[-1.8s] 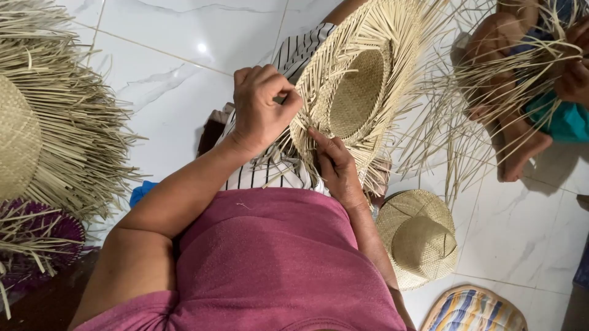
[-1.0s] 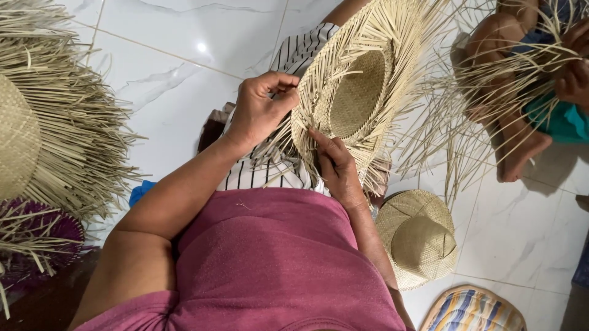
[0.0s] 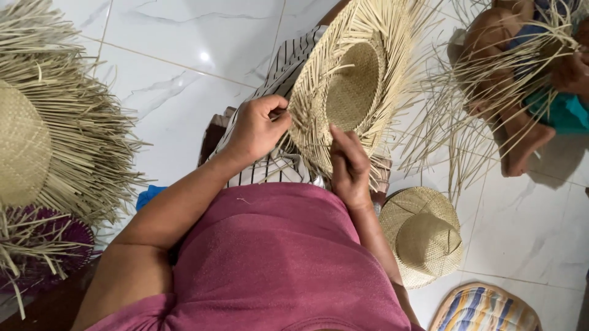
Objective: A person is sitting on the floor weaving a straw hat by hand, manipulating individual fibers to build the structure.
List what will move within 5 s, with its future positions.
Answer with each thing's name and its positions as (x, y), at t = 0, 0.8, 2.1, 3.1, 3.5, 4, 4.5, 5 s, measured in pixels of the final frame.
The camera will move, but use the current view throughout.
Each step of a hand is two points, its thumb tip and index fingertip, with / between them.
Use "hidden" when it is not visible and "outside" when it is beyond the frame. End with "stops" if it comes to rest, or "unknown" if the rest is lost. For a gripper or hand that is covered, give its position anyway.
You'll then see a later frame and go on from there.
partly woven straw hat with loose fibers: (352, 83) (365, 83) (350, 75) (350, 75) (349, 72) (347, 72) (354, 76) (352, 77)
left hand: (291, 116)/(291, 113) (284, 113)/(292, 107) (283, 108)/(298, 103) (285, 107)/(301, 100) (289, 112)/(302, 105) (289, 112)/(304, 104) (279, 136)/(299, 127) (293, 117)/(300, 113)
right hand: (336, 149)/(331, 128) (310, 147)/(300, 128) (312, 134)/(302, 119) (311, 133)/(302, 117) (313, 130)/(304, 120) (308, 128)/(305, 125) (311, 122)/(312, 114) (307, 126)/(307, 118)

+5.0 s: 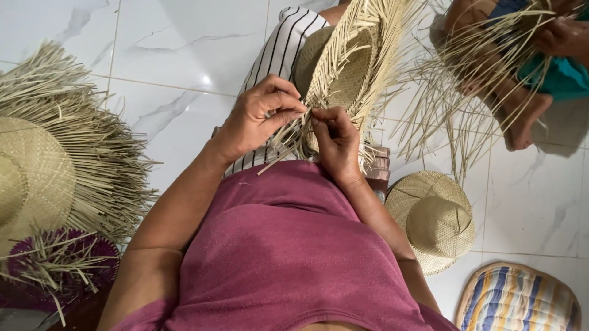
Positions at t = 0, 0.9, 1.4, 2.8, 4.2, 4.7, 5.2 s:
partly woven straw hat with loose fibers: (352, 64) (349, 70) (349, 71) (349, 69) (361, 90) (360, 98) (354, 100)
left hand: (299, 113)/(305, 109) (298, 112)/(292, 90) (296, 117)/(285, 85) (267, 150)/(252, 116) (297, 123)/(286, 100) (289, 134)/(275, 107) (270, 157)/(254, 129)
right hand: (314, 121)/(313, 113) (309, 125)/(307, 116) (310, 124)/(309, 120) (304, 123)/(304, 115) (311, 128)/(310, 123) (310, 129)/(310, 124) (306, 129)/(304, 124)

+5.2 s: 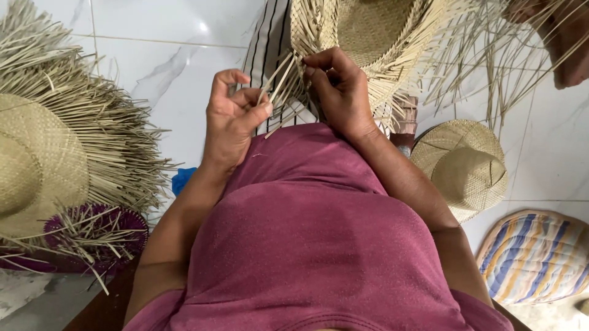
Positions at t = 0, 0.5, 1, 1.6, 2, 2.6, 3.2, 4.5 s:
left hand: (267, 112)/(244, 79) (279, 87)/(258, 57) (294, 62)/(272, 32) (283, 82)/(266, 48) (267, 100)/(246, 69) (284, 90)/(262, 65) (291, 72)/(278, 47) (268, 110)/(253, 87)

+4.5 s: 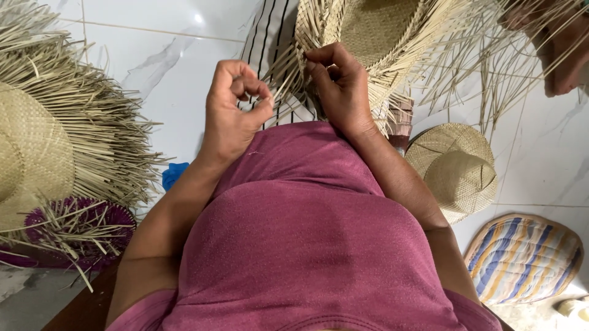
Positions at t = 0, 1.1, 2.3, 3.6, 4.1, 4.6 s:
partly woven straw hat with loose fibers: (373, 29) (383, 22) (390, 25) (391, 11) (394, 4) (396, 8)
left hand: (269, 104)/(254, 80) (300, 69)/(285, 37) (274, 95)/(258, 68) (280, 71)/(264, 44) (252, 105)/(234, 76) (297, 54)/(289, 32)
right hand: (309, 66)/(309, 62) (315, 64)/(314, 55) (322, 58)/(321, 53) (309, 41)/(312, 32) (316, 40)/(319, 31) (314, 45)/(318, 31)

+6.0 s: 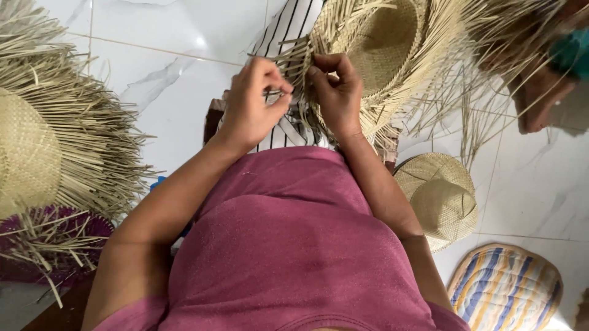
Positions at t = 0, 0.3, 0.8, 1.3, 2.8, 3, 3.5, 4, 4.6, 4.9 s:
partly woven straw hat with loose fibers: (383, 48) (384, 47) (383, 49) (383, 50) (387, 50) (387, 51) (387, 50) (388, 51) (382, 41) (360, 22)
left hand: (286, 94)/(277, 79) (296, 83)/(292, 63) (291, 95)/(281, 70) (263, 122)/(248, 100) (260, 127)/(247, 103) (265, 122)/(254, 101) (294, 85)/(295, 73) (262, 105)/(247, 82) (224, 82)/(223, 76) (314, 60)/(324, 37)
right hand: (311, 70)/(314, 65) (313, 72)/(317, 62) (307, 73)/(314, 65) (308, 72)/(315, 66) (314, 68)/(320, 63) (317, 65)/(323, 61) (314, 66)/(322, 60) (318, 66)/(325, 60) (337, 81)/(340, 72) (346, 90)/(345, 87)

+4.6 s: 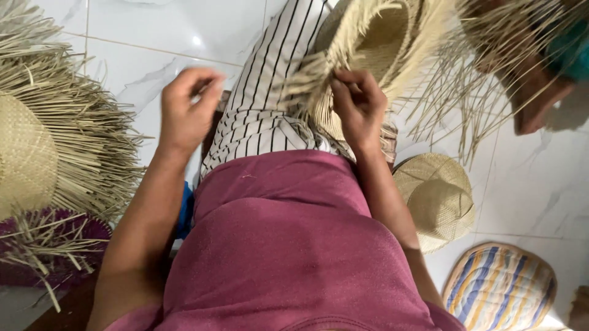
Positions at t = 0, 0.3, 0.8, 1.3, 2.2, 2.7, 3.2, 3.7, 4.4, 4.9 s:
partly woven straw hat with loose fibers: (379, 44) (358, 25) (362, 10) (395, 68) (354, 61) (353, 64) stops
left hand: (223, 84)/(221, 78) (312, 63)/(323, 41) (314, 93)/(323, 90) (419, 171)/(433, 161) (250, 156)/(258, 155) (295, 114)/(300, 114) (297, 112)/(291, 110) (296, 111)/(292, 106) (299, 106)/(294, 101) (292, 108)/(286, 95)
right hand: (335, 83)/(338, 74) (344, 92)/(343, 90) (335, 100)/(334, 89) (452, 163)/(454, 151) (314, 125)/(312, 117) stops

